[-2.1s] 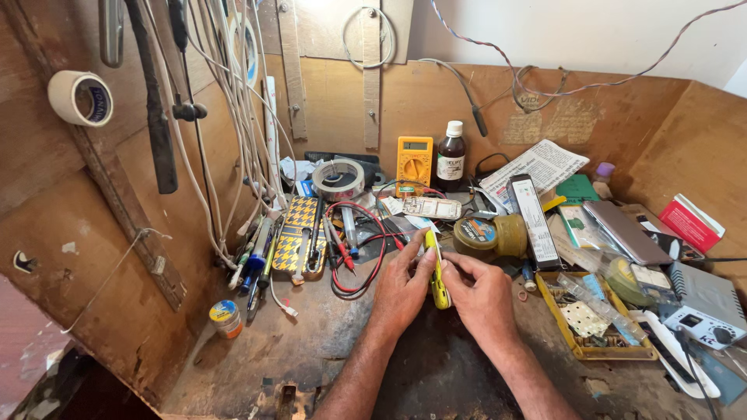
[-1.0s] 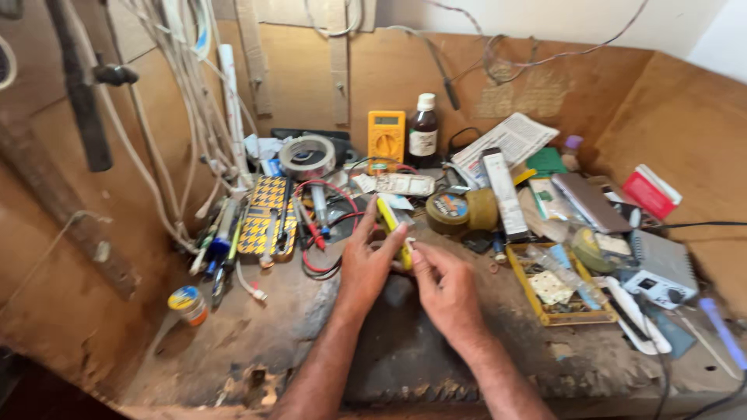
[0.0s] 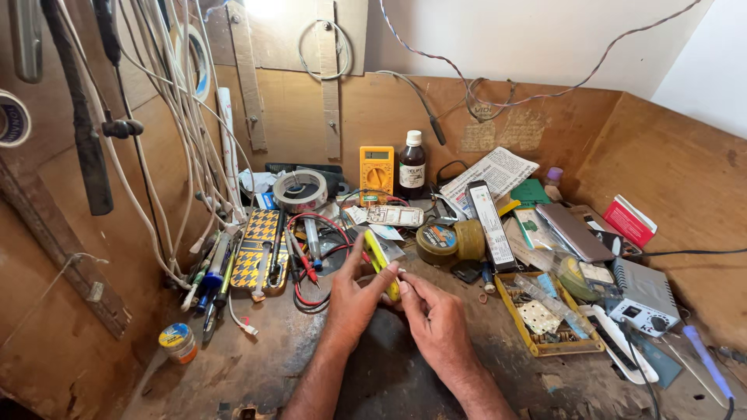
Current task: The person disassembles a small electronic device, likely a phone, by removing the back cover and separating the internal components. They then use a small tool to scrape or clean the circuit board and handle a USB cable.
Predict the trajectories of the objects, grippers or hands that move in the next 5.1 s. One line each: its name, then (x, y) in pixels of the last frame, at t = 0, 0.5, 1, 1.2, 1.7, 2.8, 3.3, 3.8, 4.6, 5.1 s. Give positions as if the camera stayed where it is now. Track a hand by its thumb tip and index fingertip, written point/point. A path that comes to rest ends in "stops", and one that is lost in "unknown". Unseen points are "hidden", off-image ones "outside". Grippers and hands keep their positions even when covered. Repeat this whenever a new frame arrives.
keypad phone body with circuit board: (386, 259) (387, 259) (388, 263) (388, 263) (391, 265) (387, 264) (392, 267) (393, 272) (383, 274) (371, 259)
left hand: (395, 268)/(364, 232) (394, 269)/(362, 226) (396, 272)/(367, 227) (397, 273)/(366, 228) (402, 281)/(369, 229) (398, 284)/(366, 226) (395, 288)/(372, 231) (391, 279)/(375, 236) (385, 280)/(371, 237) (367, 265)/(367, 239)
right hand: (403, 289)/(403, 275) (403, 291)/(399, 277) (404, 294)/(401, 275) (404, 294)/(401, 274) (403, 295)/(424, 244) (407, 283)/(402, 269) (395, 254)/(392, 235) (392, 256)/(387, 234) (380, 238)/(383, 231) (399, 272)/(397, 264)

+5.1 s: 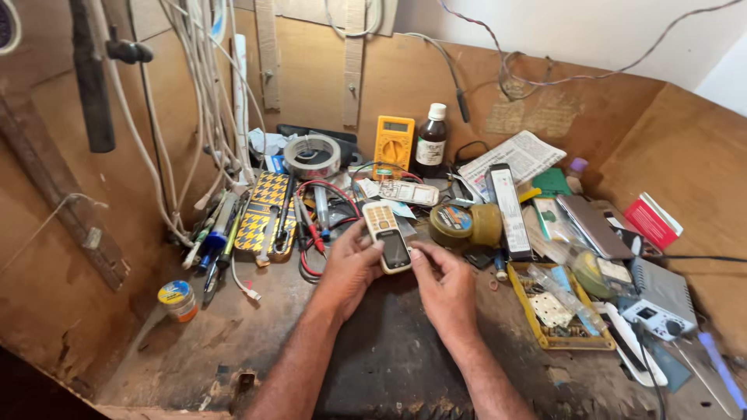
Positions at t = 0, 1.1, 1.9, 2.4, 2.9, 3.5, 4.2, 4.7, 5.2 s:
right hand: (415, 253)/(413, 244) (411, 266)/(405, 245) (404, 268)/(401, 246) (409, 278)/(405, 237) (404, 274)/(406, 237) (395, 280)/(401, 243) (397, 280)/(403, 244) (405, 271)/(405, 243) (400, 274)/(402, 243)

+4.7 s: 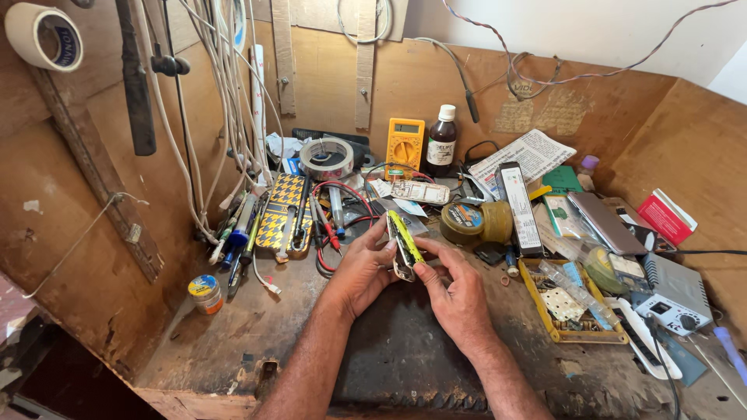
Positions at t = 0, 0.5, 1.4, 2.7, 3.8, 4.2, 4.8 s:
yellow-green phone back housing: (405, 239) (405, 240) (408, 236) (435, 251) (425, 253) stops
keypad phone body with circuit board: (398, 249) (400, 245) (402, 249) (398, 245) (395, 227) (402, 242) (397, 233)
left hand: (396, 245)/(393, 214) (398, 234)/(390, 214) (398, 237)/(395, 214) (389, 239)/(397, 218) (391, 234)/(375, 208) (387, 224)/(376, 212) (401, 240)/(398, 224)
right hand: (417, 266)/(417, 240) (412, 269)/(415, 240) (422, 261)/(422, 237) (460, 255)/(468, 240) (461, 251)/(464, 240) (434, 253)/(445, 228) (454, 252)/(448, 245)

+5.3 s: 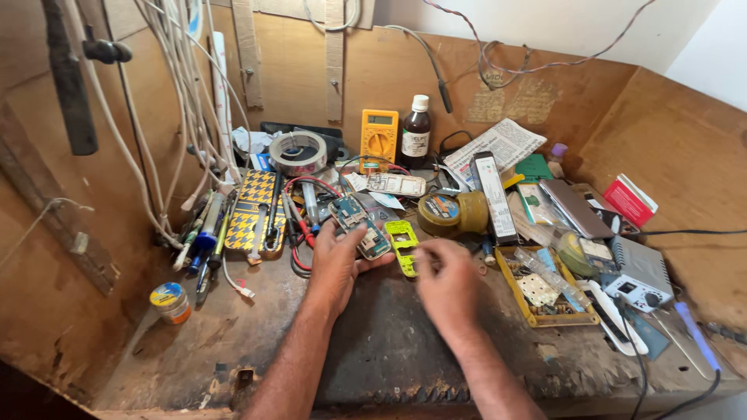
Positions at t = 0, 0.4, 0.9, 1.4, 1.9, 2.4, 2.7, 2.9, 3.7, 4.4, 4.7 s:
keypad phone body with circuit board: (360, 228) (363, 228) (380, 231) (378, 233) (383, 236) (372, 252) stops
left hand: (361, 227)/(361, 213) (373, 233)/(364, 213) (395, 245)/(362, 205) (390, 251)/(356, 214) (390, 247)/(363, 221) (349, 240)/(320, 202) (327, 235)/(271, 206) (339, 234)/(285, 204) (313, 240)/(268, 209) (282, 265)/(272, 227) (251, 244)/(247, 224)
right hand: (419, 251)/(423, 245) (404, 259)/(404, 241) (416, 250)/(420, 240) (415, 255)/(418, 247) stops

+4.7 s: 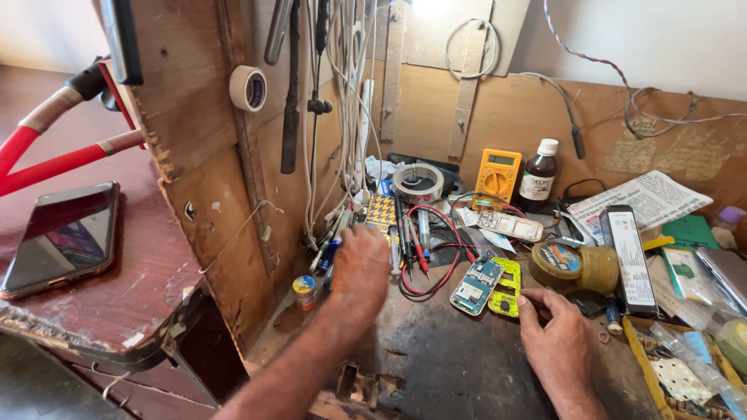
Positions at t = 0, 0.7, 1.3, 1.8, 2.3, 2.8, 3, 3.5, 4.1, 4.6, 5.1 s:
left hand: (368, 256)/(368, 238) (340, 260)/(342, 242) (404, 265)/(388, 231) (364, 253)/(367, 243) (380, 256)/(381, 232) (399, 250)/(402, 230) (401, 257)/(396, 228) (420, 275)/(379, 233) (434, 279)/(399, 235) (414, 287)/(399, 237) (370, 276)/(349, 241)

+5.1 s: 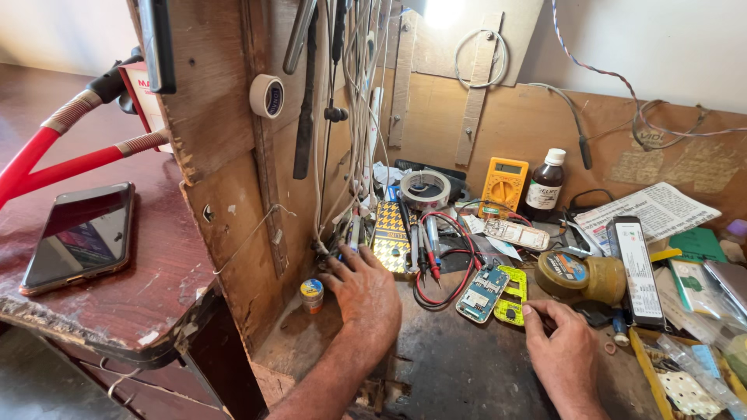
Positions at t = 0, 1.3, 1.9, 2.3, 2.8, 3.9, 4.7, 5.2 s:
left hand: (376, 282)/(356, 247) (377, 281)/(361, 247) (380, 279)/(373, 239) (350, 242)/(351, 247) (355, 247)/(358, 244) (334, 250)/(337, 237) (343, 249)/(349, 246) (347, 248)/(349, 250)

